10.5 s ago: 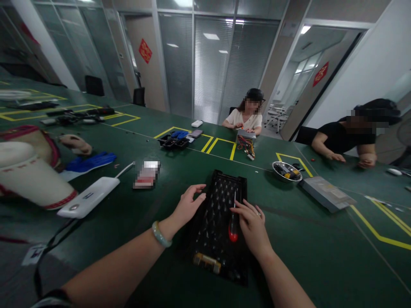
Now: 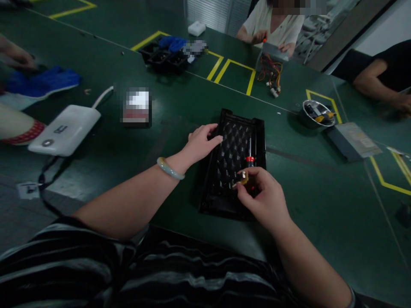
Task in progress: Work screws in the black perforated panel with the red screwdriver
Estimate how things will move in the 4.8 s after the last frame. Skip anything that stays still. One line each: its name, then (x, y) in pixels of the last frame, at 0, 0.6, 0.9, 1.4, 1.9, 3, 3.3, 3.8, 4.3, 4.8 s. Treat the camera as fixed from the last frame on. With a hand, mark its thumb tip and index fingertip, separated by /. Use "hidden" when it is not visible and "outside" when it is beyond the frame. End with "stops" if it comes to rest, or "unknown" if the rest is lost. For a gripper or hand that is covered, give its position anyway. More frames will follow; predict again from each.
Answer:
small circuit board with connectors: (241, 180) (230, 193) (244, 182) (227, 197) (219, 207) (222, 207) (220, 208) stops
left hand: (220, 137)/(217, 126) (220, 137)/(218, 126) (220, 137)/(218, 126) (220, 138)/(218, 126) (220, 138)/(219, 126) (220, 138)/(218, 126) (220, 138)/(218, 126) (220, 138)/(219, 126) (230, 165)/(238, 132) (228, 163)/(236, 136)
right hand: (239, 185)/(240, 176) (234, 198)/(229, 185) (249, 181)/(249, 158) (233, 202)/(222, 190) (227, 209)/(218, 204) (230, 208)/(229, 205) (230, 208)/(229, 208) (230, 208)/(228, 209) (230, 209)/(228, 208) (230, 209)/(229, 212)

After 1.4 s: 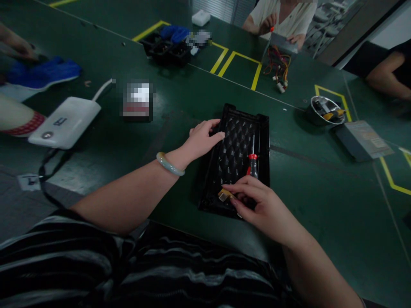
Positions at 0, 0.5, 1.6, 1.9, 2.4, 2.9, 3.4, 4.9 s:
red and black screwdriver: (253, 160) (253, 160) (253, 160) (253, 160) (253, 160) (253, 160) (253, 160) (279, 177)
small circuit board with connectors: (228, 195) (219, 205) (222, 205) (221, 206) (221, 206) (220, 206) (219, 207) (227, 210)
left hand: (222, 133)/(221, 121) (223, 133)/(222, 121) (222, 134)/(221, 121) (223, 134)/(221, 121) (222, 134)/(221, 122) (232, 162)/(241, 127) (230, 160)/(239, 132) (230, 141)/(236, 131)
right hand: (234, 200)/(223, 188) (227, 207)/(219, 201) (231, 206)/(230, 203) (231, 206)/(229, 206) (230, 206)/(229, 207) (231, 207)/(229, 206) (230, 207)/(230, 210) (335, 161)/(297, 170)

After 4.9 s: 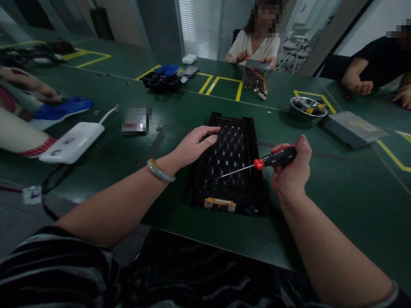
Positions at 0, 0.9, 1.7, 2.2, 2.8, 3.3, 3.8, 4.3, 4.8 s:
red and black screwdriver: (265, 162) (264, 163) (256, 169) (255, 169) (259, 169) (259, 171) (256, 176) stops
left hand: (215, 138)/(221, 130) (214, 173)/(217, 176) (207, 188)/(208, 190) (205, 186)/(209, 190) (204, 192)/(206, 194) (208, 189)/(205, 193) (209, 187)/(208, 186) (209, 193)/(204, 193) (210, 194)/(206, 193)
right hand: (310, 134)/(281, 152) (304, 135)/(281, 154) (297, 135)/(272, 160) (296, 140)/(272, 161) (304, 143)/(278, 162) (300, 143)/(277, 161) (295, 144)/(273, 168) (300, 140)/(267, 164) (295, 140)/(267, 163)

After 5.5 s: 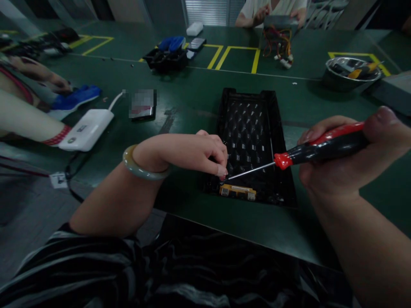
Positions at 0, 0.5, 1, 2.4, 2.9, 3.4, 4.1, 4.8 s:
red and black screwdriver: (297, 157) (302, 166) (281, 162) (296, 159) (291, 158) (289, 145) (292, 148) (291, 154)
right hand: (379, 112)/(322, 142) (389, 130)/(304, 152) (261, 179)/(285, 128) (274, 163)/(353, 85) (257, 178)/(281, 115) (253, 176)/(309, 85) (263, 170)/(299, 95) (251, 179)/(281, 119)

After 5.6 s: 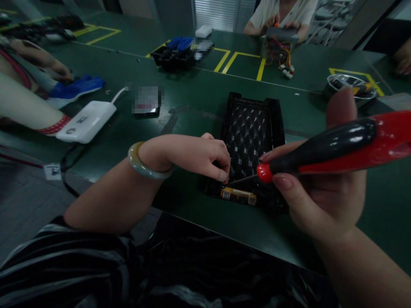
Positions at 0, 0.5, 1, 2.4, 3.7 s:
red and black screwdriver: (307, 159) (338, 136) (292, 139) (316, 136) (399, 166)
left hand: (227, 179)/(223, 182) (229, 176)/(224, 180) (231, 138)/(231, 139) (230, 153)/(229, 150) (255, 186)/(256, 186)
right hand: (264, 180)/(279, 161) (308, 147)/(378, 102) (272, 148)/(295, 127) (291, 142)/(321, 125) (400, 165)/outside

